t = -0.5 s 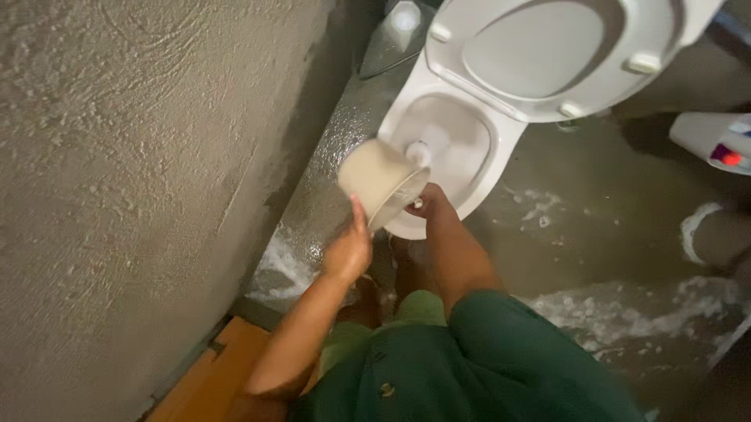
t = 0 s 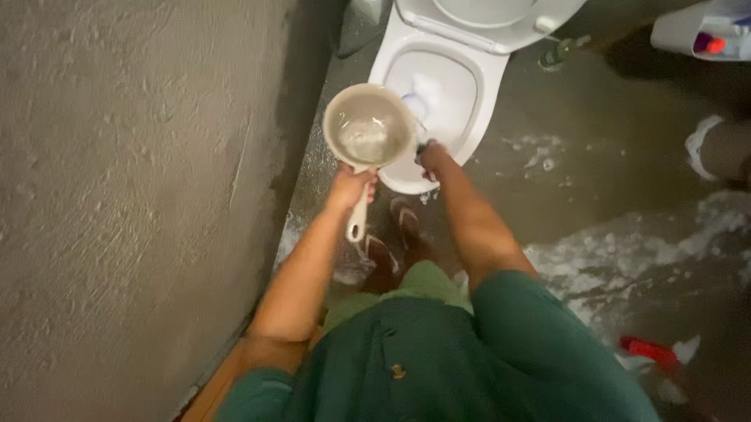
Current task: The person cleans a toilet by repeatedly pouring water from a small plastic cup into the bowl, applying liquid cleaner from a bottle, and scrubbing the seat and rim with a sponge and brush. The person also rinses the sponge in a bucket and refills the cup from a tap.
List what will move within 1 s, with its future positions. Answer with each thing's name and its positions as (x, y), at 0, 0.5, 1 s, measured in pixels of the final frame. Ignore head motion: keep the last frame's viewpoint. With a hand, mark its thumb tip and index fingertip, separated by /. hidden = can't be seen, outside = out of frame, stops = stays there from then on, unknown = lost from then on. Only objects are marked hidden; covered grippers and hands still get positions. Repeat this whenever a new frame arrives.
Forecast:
beige plastic water dipper: (367, 129) (297, 243) (294, 261)
white and blue toilet brush: (420, 127) (450, 122) (420, 145)
left hand: (370, 174)/(355, 161) (308, 272)/(304, 268) (306, 293)/(300, 289)
right hand: (418, 144)/(416, 146) (452, 157)/(451, 150) (450, 175)/(445, 156)

